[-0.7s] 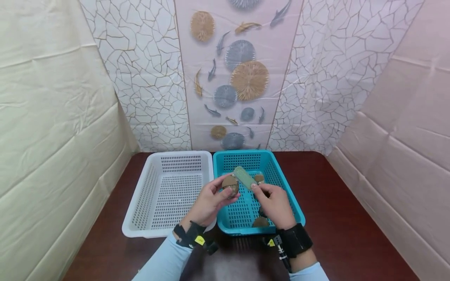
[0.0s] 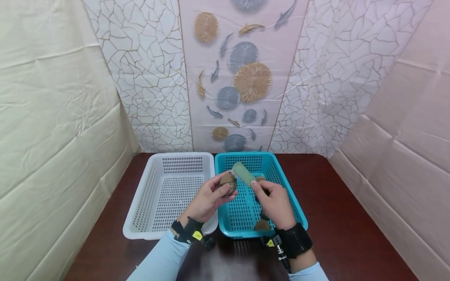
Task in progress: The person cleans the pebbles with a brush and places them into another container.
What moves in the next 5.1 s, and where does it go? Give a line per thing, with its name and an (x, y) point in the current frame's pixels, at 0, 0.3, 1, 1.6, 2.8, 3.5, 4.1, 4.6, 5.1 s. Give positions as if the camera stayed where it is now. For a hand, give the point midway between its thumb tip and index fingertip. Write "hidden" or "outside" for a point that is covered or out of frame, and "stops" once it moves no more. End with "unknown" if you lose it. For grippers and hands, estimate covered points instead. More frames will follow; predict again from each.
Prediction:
pale green scrub brush: (248, 179) (254, 177) (254, 182) (251, 182) (246, 184) (256, 181) (247, 185) (254, 184) (257, 183)
left hand: (236, 177) (237, 176) (239, 178) (239, 180) stops

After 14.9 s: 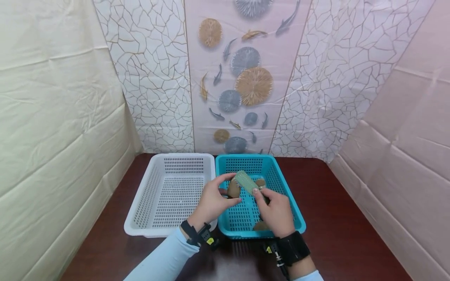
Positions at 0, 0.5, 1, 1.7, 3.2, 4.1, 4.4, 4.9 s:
muddy brown pebble: (234, 188) (232, 186) (229, 184) (231, 183) stops

